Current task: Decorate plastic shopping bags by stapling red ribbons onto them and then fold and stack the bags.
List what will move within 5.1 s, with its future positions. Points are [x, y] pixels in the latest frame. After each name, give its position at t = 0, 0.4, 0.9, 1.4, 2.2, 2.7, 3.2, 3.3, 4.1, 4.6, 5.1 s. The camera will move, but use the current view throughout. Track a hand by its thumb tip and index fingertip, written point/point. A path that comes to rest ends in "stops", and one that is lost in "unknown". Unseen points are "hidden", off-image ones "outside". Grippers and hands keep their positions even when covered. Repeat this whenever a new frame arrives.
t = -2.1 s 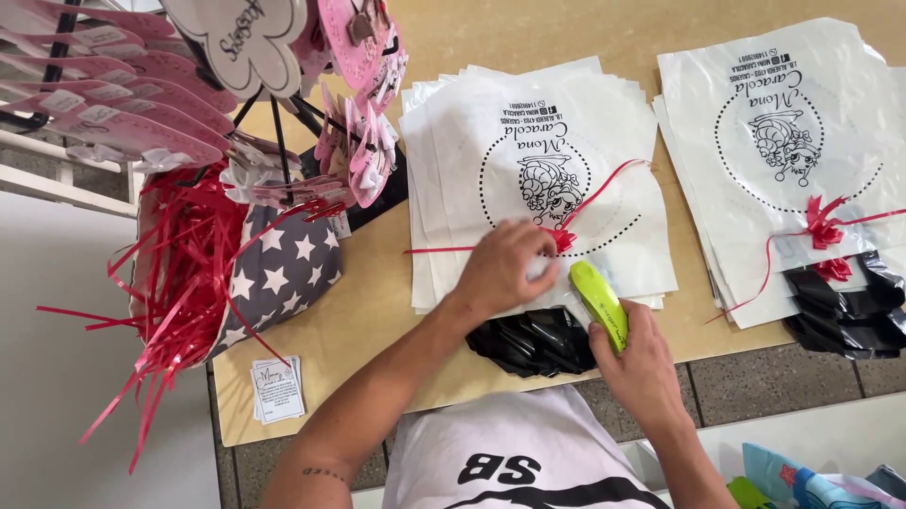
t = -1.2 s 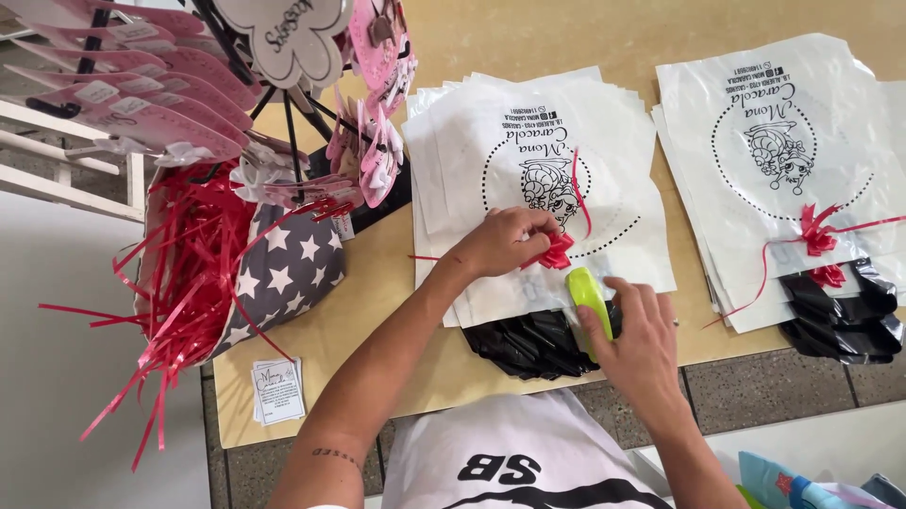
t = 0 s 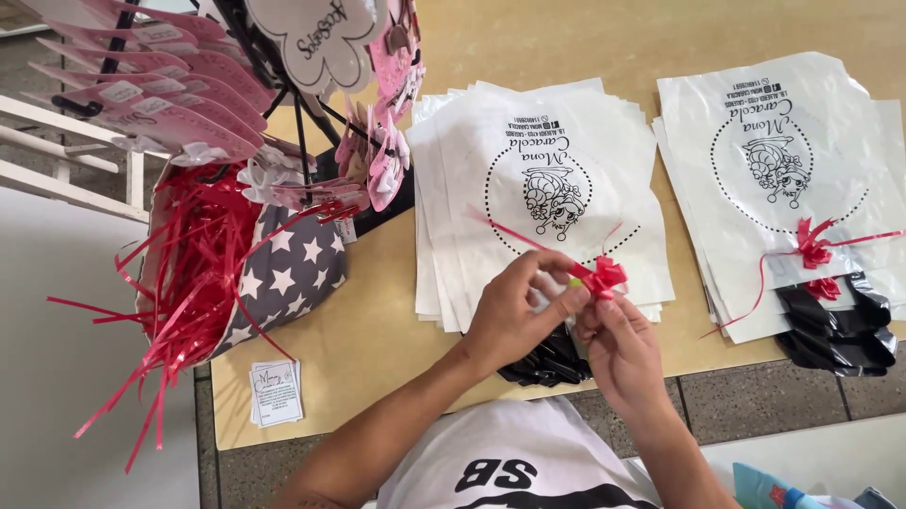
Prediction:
lime green stapler: [578, 300] [578, 300] [578, 300] [578, 300] [578, 300] [578, 300] [578, 300] [578, 300] [550, 288] [541, 292] [539, 291]
red ribbon bow: [604, 277] [604, 279] [574, 291] [579, 289] [577, 237] [569, 242] [571, 258] [570, 261] [563, 274] stops
left hand: [588, 294]/[572, 266] [574, 281]/[559, 255] [566, 265]/[567, 272] [575, 259]/[572, 257] [585, 256]/[556, 235] [576, 259]/[564, 226] [567, 248]/[567, 243] [567, 254]/[565, 247] [564, 283]/[564, 271] [564, 282]/[561, 273] [562, 278]/[553, 275]
right hand: [606, 300]/[594, 301] [600, 305]/[583, 300] [607, 304]/[586, 296] [582, 305]/[576, 307] [584, 254]/[579, 259] [574, 260]/[575, 263] [577, 259]/[576, 264] [586, 257]/[586, 253] [568, 312]/[585, 278] [568, 310]/[585, 275] [566, 311]/[577, 281]

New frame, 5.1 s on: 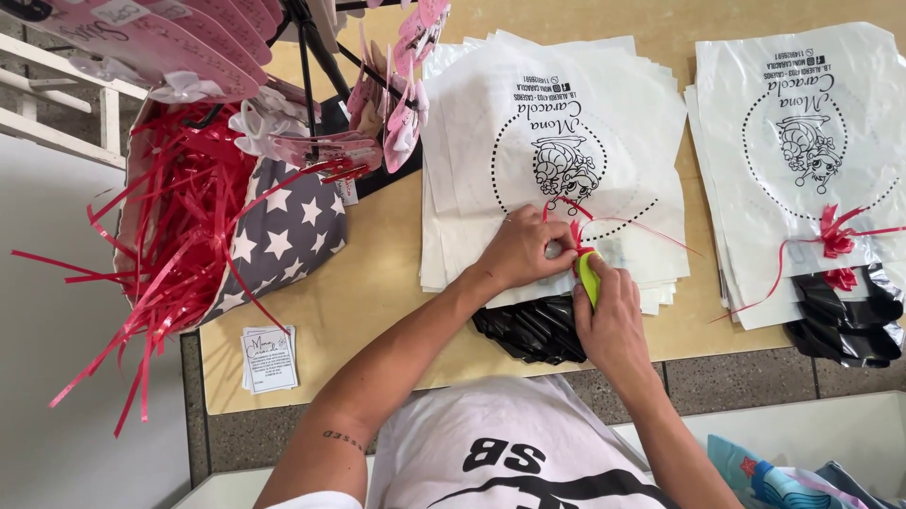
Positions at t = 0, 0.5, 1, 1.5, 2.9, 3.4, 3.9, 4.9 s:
lime green stapler: [587, 280] [584, 275] [586, 277] [589, 279] [583, 268] [583, 263] [611, 294] [719, 304]
red ribbon bow: [579, 249] [579, 246] [571, 246] [578, 247] [567, 252] [567, 252] [567, 252] [738, 183]
white printed shopping bag: [561, 174] [561, 174] [561, 174] [561, 174] [561, 174] [561, 174] [561, 174] [634, 213]
left hand: [576, 255]/[566, 251] [575, 256]/[562, 253] [573, 266]/[583, 247] [568, 257]/[578, 248] [529, 246]/[533, 193] [575, 288]/[578, 272] [542, 308]/[554, 258] [802, 171]/[820, 154]
right hand: [578, 290]/[592, 258] [575, 289]/[588, 265] [575, 289]/[589, 271] [575, 291]/[593, 270] [571, 279]/[584, 271] [573, 281]/[583, 279] [594, 300]/[615, 280] [747, 345]/[724, 292]

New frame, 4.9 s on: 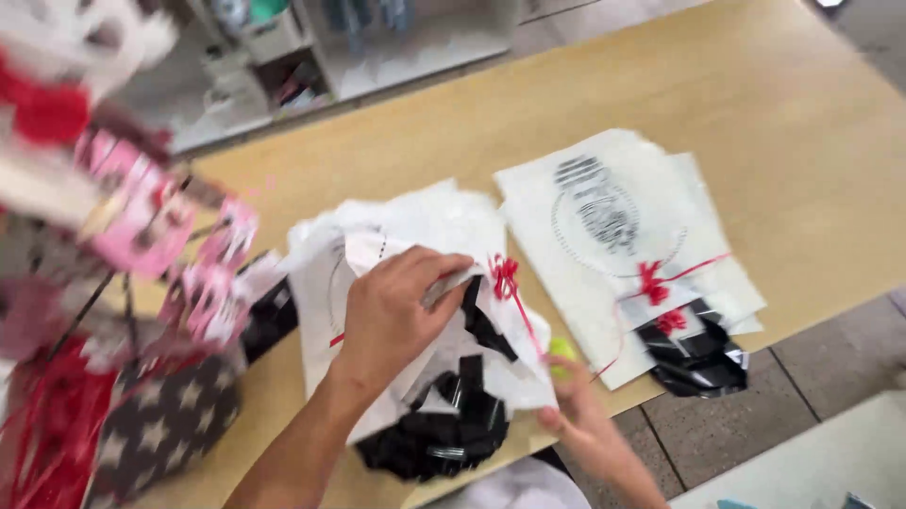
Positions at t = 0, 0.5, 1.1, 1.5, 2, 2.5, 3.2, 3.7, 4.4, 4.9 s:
red ribbon bow: [504, 276] [661, 215] [637, 262] [634, 253] [648, 238] [671, 263] stops
white printed shopping bag: [446, 318] [572, 212] [623, 210] [624, 206] [633, 207] [632, 212] [641, 215] [630, 217] [632, 212] [634, 222]
left hand: [466, 277]/[467, 264] [618, 262]/[637, 251] [659, 312]/[660, 293] [695, 290]/[687, 273] [709, 248]/[699, 247] [703, 352]/[702, 285] [725, 305]/[724, 285] [715, 347]/[719, 301] [713, 355]/[728, 292] [715, 376]/[737, 313]
right hand: [537, 409]/[537, 362] [672, 277]/[694, 239] [732, 255]/[754, 228] [738, 246]/[747, 231] [704, 301]/[735, 252] [771, 325]/[781, 306] [731, 377]/[724, 365] [725, 363]/[716, 349] [712, 349]/[714, 336] [743, 362]/[729, 353]

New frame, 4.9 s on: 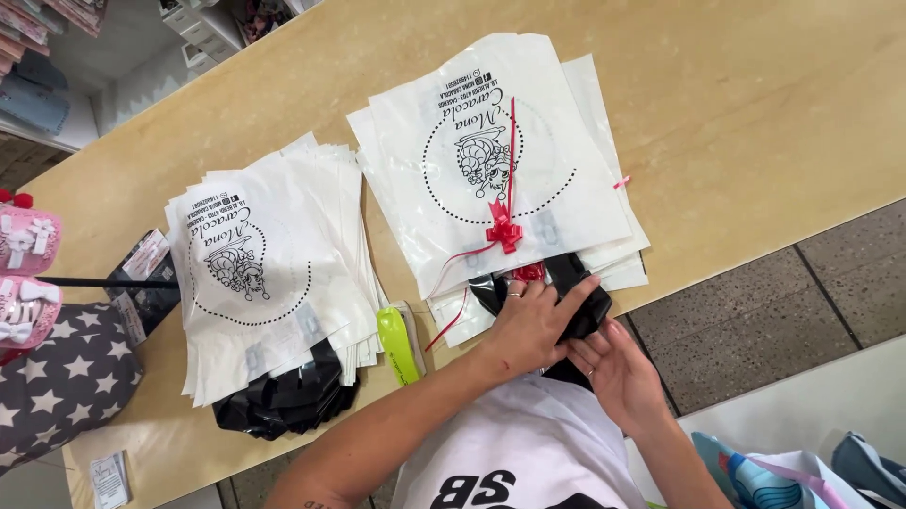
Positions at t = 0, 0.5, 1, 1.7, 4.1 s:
red ribbon bow: [504, 232] [501, 234] [490, 242] [486, 253] [486, 253]
left hand: [564, 345]/[593, 275] [580, 321]/[595, 259] [561, 340]/[579, 275] [579, 406]/[564, 306] outside
right hand: [611, 327]/[597, 317] [614, 267]/[557, 272] [642, 237]/[577, 259] [619, 280]/[630, 262] unknown

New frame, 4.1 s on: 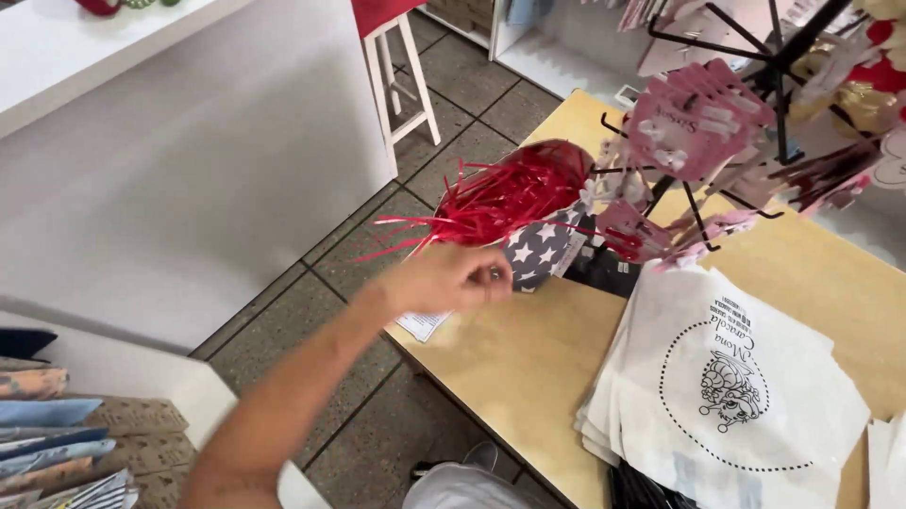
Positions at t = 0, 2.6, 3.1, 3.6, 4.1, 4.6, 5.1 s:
red ribbon bow: hidden [711, 476] [688, 431] stops
red ribbon bow: hidden [567, 266] [572, 303] [580, 333] [534, 196] [546, 197] hidden
left hand: [511, 294]/[509, 283] [720, 442]/[751, 440] [542, 324]/[564, 318] [555, 351]/[558, 349] [518, 207]/[529, 200] [536, 207]/[542, 192] [680, 448]/[679, 434]

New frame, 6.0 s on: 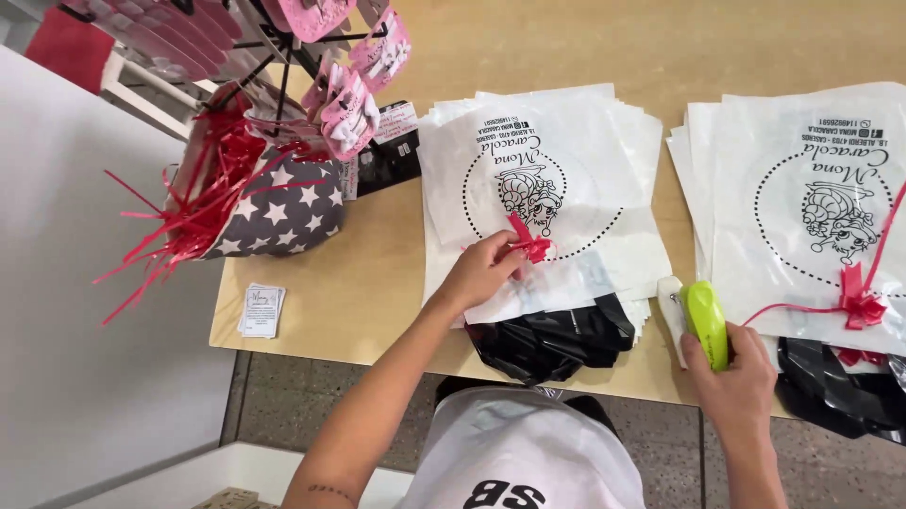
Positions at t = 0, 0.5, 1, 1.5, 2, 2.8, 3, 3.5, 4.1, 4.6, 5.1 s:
lime green stapler: [702, 324] [702, 328] [710, 334] [660, 318] [624, 301] [586, 286] [584, 293] [572, 299] [562, 298] [559, 300] [554, 298]
red ribbon bow: [532, 246] [532, 230] [511, 224] [482, 234] [482, 234] [482, 234] [481, 234] [504, 194] [549, 235] stops
left hand: [522, 252]/[528, 251] [520, 245]/[519, 209] [557, 288]/[551, 270] [554, 292]/[551, 289] [551, 298]/[547, 295] [546, 285]/[544, 277] [499, 233]/[492, 211] [493, 196]/[498, 171] [549, 200]/[543, 208] [534, 247]/[535, 224] [528, 234]/[544, 221]
right hand: [689, 337]/[708, 337] [688, 342]/[705, 340] [693, 349]/[711, 345] [645, 336]/[662, 318] [614, 310]/[642, 290] [591, 288]/[598, 286] [591, 291]/[598, 290] [576, 297]/[586, 294] [568, 298]/[576, 294] [563, 298]/[572, 297] [554, 297]/[567, 298]

